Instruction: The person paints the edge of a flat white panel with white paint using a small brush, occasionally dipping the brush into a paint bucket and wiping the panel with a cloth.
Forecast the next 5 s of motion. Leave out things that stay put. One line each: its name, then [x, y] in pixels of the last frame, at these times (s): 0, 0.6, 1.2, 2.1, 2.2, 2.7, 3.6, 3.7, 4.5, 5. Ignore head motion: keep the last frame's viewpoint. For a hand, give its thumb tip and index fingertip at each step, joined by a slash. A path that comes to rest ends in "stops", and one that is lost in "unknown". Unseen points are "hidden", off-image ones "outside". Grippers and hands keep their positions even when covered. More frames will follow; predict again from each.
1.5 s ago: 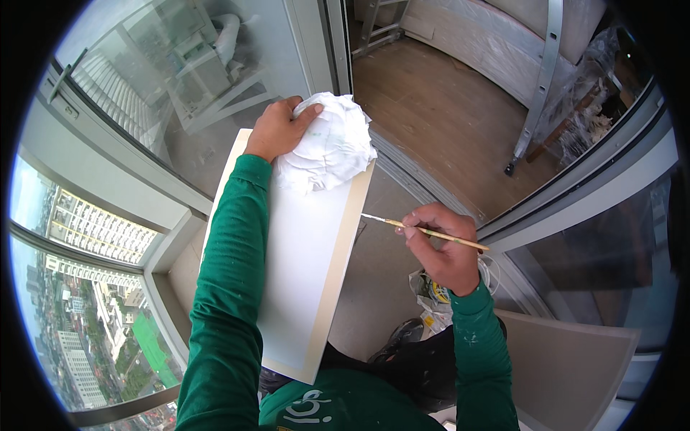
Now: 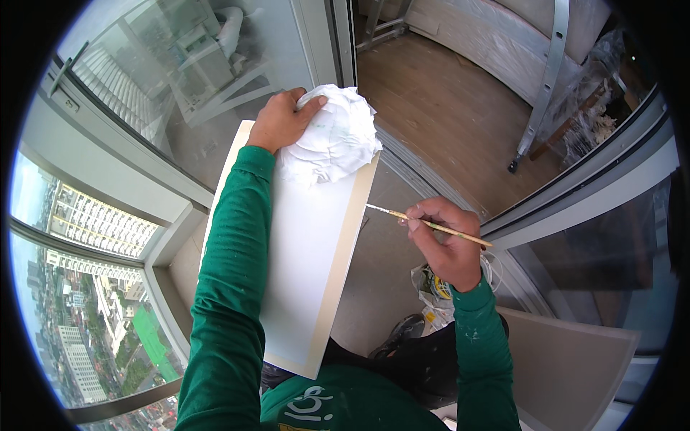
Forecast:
white cloth rag: [332, 135] [333, 135] [332, 134] [332, 135] [332, 134] [333, 134] [335, 135] [335, 135] [333, 135] [312, 131]
small wooden paintbrush: [429, 224] [429, 228] [425, 235] [430, 219] [430, 219] [433, 223] [430, 215] [430, 215] [430, 217] [448, 195]
right hand: [413, 221]/[415, 219] [411, 226]/[413, 223] [407, 233]/[409, 230] [414, 214]/[418, 211] [414, 214]/[417, 211] [412, 215]/[415, 213] [413, 210]/[415, 208] [415, 209]/[417, 206] [413, 213]/[414, 211] [445, 191]/[429, 170]

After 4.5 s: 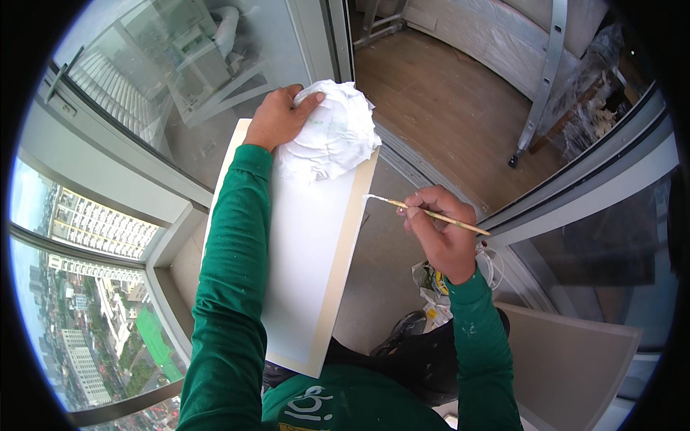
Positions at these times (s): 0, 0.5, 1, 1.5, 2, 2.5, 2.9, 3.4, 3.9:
white panel with masking tape: [293, 240] [282, 237] [257, 234] [251, 234] [260, 240] [268, 241] stops
white cloth rag: [330, 131] [308, 129] [282, 120] [279, 122] [294, 131] [302, 129] [295, 134] [289, 129] [288, 132]
small wooden paintbrush: [428, 213] [446, 190] [440, 201] [452, 210] [504, 264] hidden hidden hidden hidden
left hand: [321, 95]/[300, 94] [311, 91]/[300, 104] [295, 89]/[292, 97] [291, 93]/[287, 100] [294, 99]/[286, 106] [303, 96]/[291, 107] [294, 99]/[290, 108] [291, 99]/[286, 103] [287, 101]/[282, 105]
right hand: [411, 209]/[412, 207] [442, 186]/[426, 165] [431, 195]/[429, 170] [444, 203]/[434, 179] [497, 264]/[493, 263] [468, 270]/[469, 276] [466, 271]/[467, 271] [468, 264]/[466, 269] [463, 264]/[463, 272]

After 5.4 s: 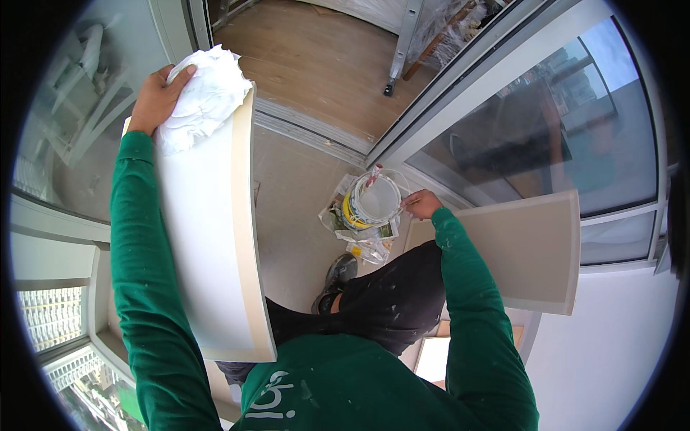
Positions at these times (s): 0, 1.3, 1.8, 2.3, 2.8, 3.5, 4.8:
white panel with masking tape: [198, 226] [191, 235] [186, 231] stops
small wooden paintbrush: [411, 201] [338, 112] [317, 138] [316, 142] [316, 142] [318, 138] [315, 162]
left hand: [193, 67]/[185, 77] [171, 70]/[168, 84] [172, 72]/[165, 85] [180, 68]/[174, 81] stops
right hand: [405, 207]/[402, 206] [334, 113]/[328, 107] [299, 143]/[300, 135] [298, 145]/[299, 136] [297, 144]/[299, 137] [300, 141]/[301, 132] [292, 166]/[293, 160]

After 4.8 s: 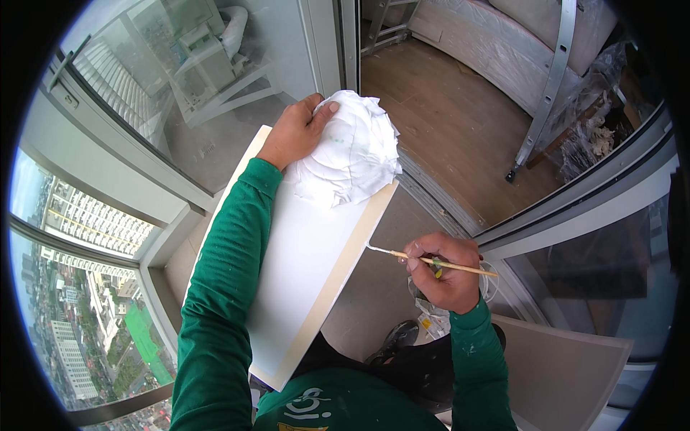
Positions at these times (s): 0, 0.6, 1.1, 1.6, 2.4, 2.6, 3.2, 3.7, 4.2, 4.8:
small wooden paintbrush: [433, 262] [439, 245] [445, 238] [444, 237] [440, 244] [441, 246] [443, 238] [442, 239] [442, 245] [448, 233]
right hand: [413, 257]/[416, 252] [421, 243]/[424, 239] [427, 233]/[429, 228] [428, 229]/[431, 224] [424, 236]/[427, 230] [423, 239]/[427, 233] [427, 226]/[430, 221] [426, 230]/[428, 225] [423, 237]/[426, 231] [430, 226]/[433, 220]

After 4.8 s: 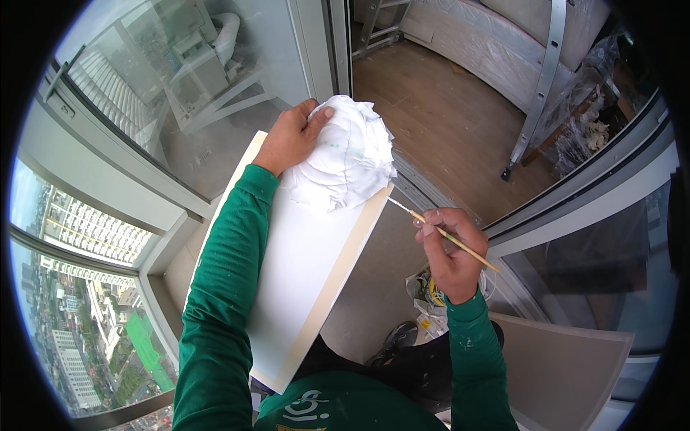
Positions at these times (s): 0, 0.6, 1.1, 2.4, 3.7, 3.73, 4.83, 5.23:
white panel with masking tape: [290, 255] [286, 259] [277, 268] [274, 264] [287, 262] [288, 263] [307, 248] [306, 251]
white cloth rag: [344, 153] [336, 154] [319, 149] [307, 149] [324, 145] [326, 145] [374, 147] [374, 150]
small wooden paintbrush: [443, 233] [491, 235] [490, 281] hidden [486, 294] [487, 295] [496, 305] [539, 286]
left hand: [333, 110]/[318, 116] [320, 108]/[308, 117] [299, 106]/[284, 101] [286, 104]/[272, 101] [304, 101]/[289, 96] [307, 101]/[291, 94] [357, 107]/[346, 110] [354, 107]/[343, 110]
right hand: [426, 227]/[428, 220] [477, 234]/[481, 226] [484, 279]/[480, 278] [457, 287]/[456, 284] [481, 295]/[479, 292] [482, 297]/[481, 294] [490, 304]/[489, 302] [537, 289]/[539, 283]

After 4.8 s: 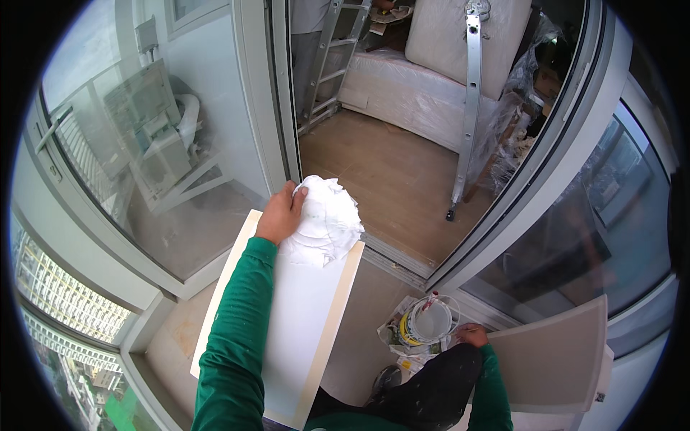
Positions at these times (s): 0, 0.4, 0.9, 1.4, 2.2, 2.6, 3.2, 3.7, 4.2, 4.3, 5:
white cloth rag: [322, 221] [323, 223] [307, 228] [308, 230] stops
small wooden paintbrush: [466, 331] [493, 299] [433, 260] [408, 267] [407, 273] [405, 274] [406, 269] stops
left hand: [305, 189]/[296, 193] [302, 190]/[293, 193] [288, 193]/[278, 199] [287, 193]/[276, 200] [290, 193]/[279, 200] [292, 192]/[280, 197] [293, 192]/[282, 197] stops
right hand: [460, 332]/[459, 331] [493, 301]/[493, 297] [439, 262]/[436, 252] [405, 270]/[404, 262] [399, 275]/[400, 267] [397, 277]/[398, 269] [398, 270]/[399, 264] stops

